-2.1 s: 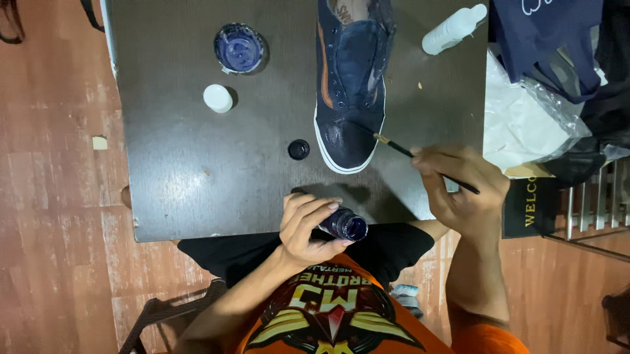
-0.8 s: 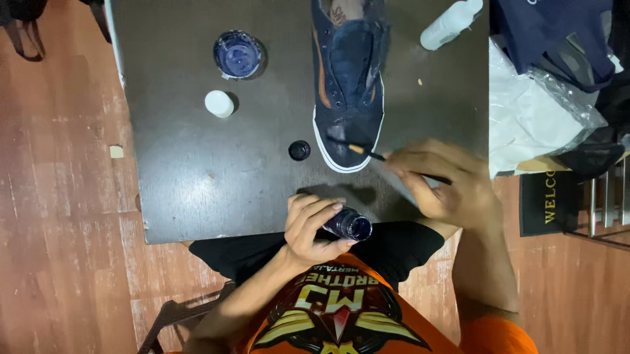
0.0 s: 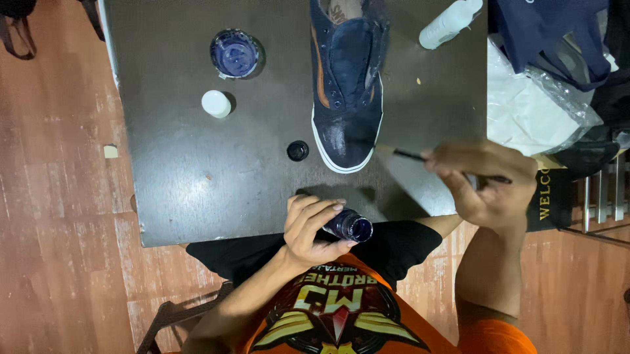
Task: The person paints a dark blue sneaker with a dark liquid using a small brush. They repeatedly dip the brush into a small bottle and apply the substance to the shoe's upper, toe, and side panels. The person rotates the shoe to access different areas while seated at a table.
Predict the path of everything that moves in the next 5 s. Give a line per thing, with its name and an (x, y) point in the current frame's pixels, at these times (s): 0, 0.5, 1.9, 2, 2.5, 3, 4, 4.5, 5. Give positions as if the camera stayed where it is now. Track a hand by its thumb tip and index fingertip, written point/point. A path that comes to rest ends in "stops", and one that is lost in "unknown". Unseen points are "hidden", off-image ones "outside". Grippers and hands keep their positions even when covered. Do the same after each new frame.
thin black paintbrush: (431, 161) (420, 157) (441, 149) (438, 167) (435, 149) (443, 152) (436, 158) (446, 157) (469, 151)
small dark paint bottle: (345, 224) (346, 221) (341, 203) (342, 203) (339, 199) (343, 201) stops
left hand: (355, 245)/(339, 209) (356, 242)/(340, 208) (353, 217)/(334, 187) (352, 217)/(334, 187) (352, 213)/(332, 182) (356, 213)/(336, 184) (359, 217)/(339, 186) (358, 218)/(338, 186) (354, 220)/(333, 188)
right hand: (432, 163)/(460, 174) (435, 162)/(440, 165) (456, 152)/(448, 154) (448, 159)/(444, 166) (443, 148)/(438, 151) (445, 150)/(442, 155) (452, 150)/(446, 155) (457, 153)/(450, 160) (493, 141)/(487, 149)

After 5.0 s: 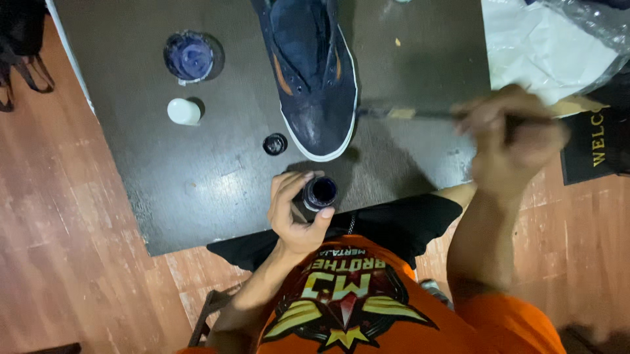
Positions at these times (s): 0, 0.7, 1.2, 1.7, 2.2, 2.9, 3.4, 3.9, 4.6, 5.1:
thin black paintbrush: (451, 116) (395, 61) (392, 62) (394, 61) (393, 60) (389, 60) (381, 72) (406, 69) stops
right hand: (476, 101)/(472, 110) (408, 25)/(402, 29) (395, 30)/(389, 35) (402, 32)/(394, 35) (410, 37)/(403, 29) (399, 48)/(402, 46) (391, 56)/(391, 56) (415, 43)/(419, 57) (420, 51)/(417, 66) (436, 42)/(424, 61)

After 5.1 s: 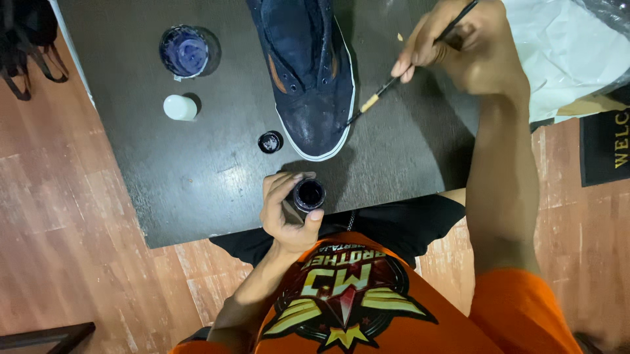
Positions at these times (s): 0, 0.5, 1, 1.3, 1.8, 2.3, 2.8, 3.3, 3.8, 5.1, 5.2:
thin black paintbrush: (405, 69) (406, 52) (416, 46) (416, 43) (418, 45) (408, 57) (393, 66) (376, 77) (382, 80) (389, 68) (396, 55)
right hand: (433, 39)/(422, 58) (439, 33)/(430, 45) (448, 12)/(433, 41) (444, 3)/(438, 35) (426, 19)/(438, 35) (416, 44)/(420, 49) (397, 43)/(405, 49) (380, 57)/(388, 62) (382, 63)/(391, 68) (403, 37)/(407, 51) (401, 26)/(411, 42)

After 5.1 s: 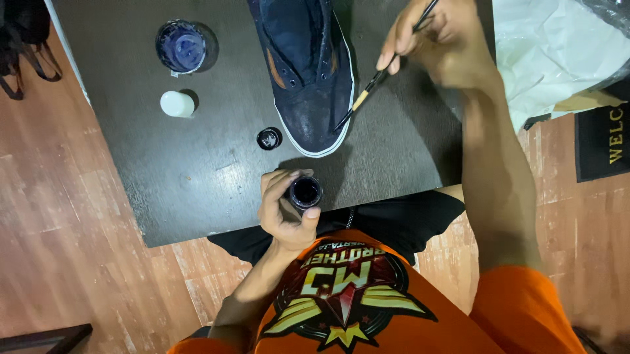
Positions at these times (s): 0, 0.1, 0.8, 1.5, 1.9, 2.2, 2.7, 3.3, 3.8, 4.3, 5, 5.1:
thin black paintbrush: (388, 63) (395, 50) (389, 53) (375, 78) (369, 71) (377, 68) (384, 76) (400, 68) (405, 43) (396, 68) (411, 46) (427, 45)
right hand: (402, 31)/(406, 45) (400, 21)/(410, 36) (388, 37)/(400, 50) (375, 59)/(387, 70) (368, 56)/(378, 73) (379, 59)/(391, 68) (382, 60)/(394, 67) (399, 46)/(413, 58) (429, 16)/(426, 33) (403, 40)/(410, 58) (416, 18)/(423, 47) (429, 23)/(435, 41)

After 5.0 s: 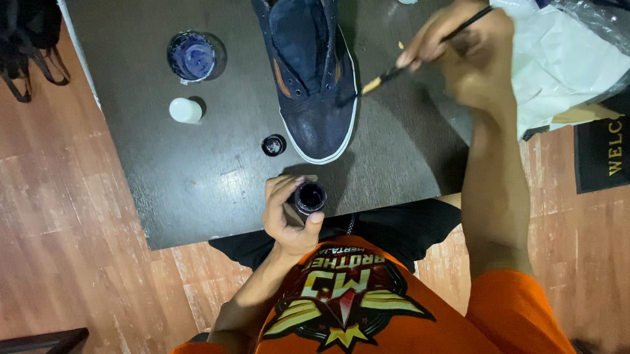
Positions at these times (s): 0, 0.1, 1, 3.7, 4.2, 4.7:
dark blue sneaker: (306, 63) (306, 63) (306, 63) (305, 91) (284, 131) (268, 131)
thin black paintbrush: (413, 59) (428, 58) (503, 17) (475, 159) (499, 104) (490, 76)
small dark paint bottle: (307, 200) (307, 199) (359, 211) hidden (200, 156) (191, 196)
left hand: (321, 214)/(301, 183) (321, 213)/(301, 183) (356, 226)/(355, 191) unknown
right hand: (418, 33)/(425, 60) (430, 38)/(436, 55) (524, 4)/outside (488, 167)/(490, 165) (520, 110)/(512, 114) (508, 87)/(507, 85)

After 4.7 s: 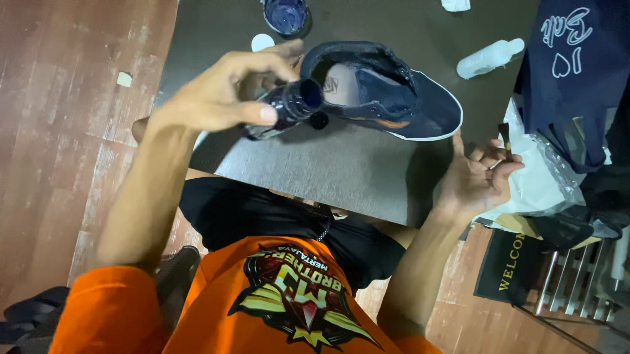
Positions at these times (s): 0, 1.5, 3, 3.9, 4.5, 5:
thin black paintbrush: (508, 150) (513, 152) (490, 189) (415, 174) (398, 184) (384, 189)
small dark paint bottle: (283, 109) (290, 145) (290, 185) (282, 119) (256, 150) (293, 163)
left hand: (278, 123)/(295, 98) (289, 162)/(302, 134) (303, 207)/(291, 169) (298, 135)/(299, 116) (271, 170)/(241, 140) (291, 169)/(287, 146)
right hand: (518, 162)/(516, 162) (523, 159)/(519, 160) (522, 201)/(533, 201) (443, 180)/(448, 187) (432, 197)/(427, 198) (405, 202)/(407, 203)

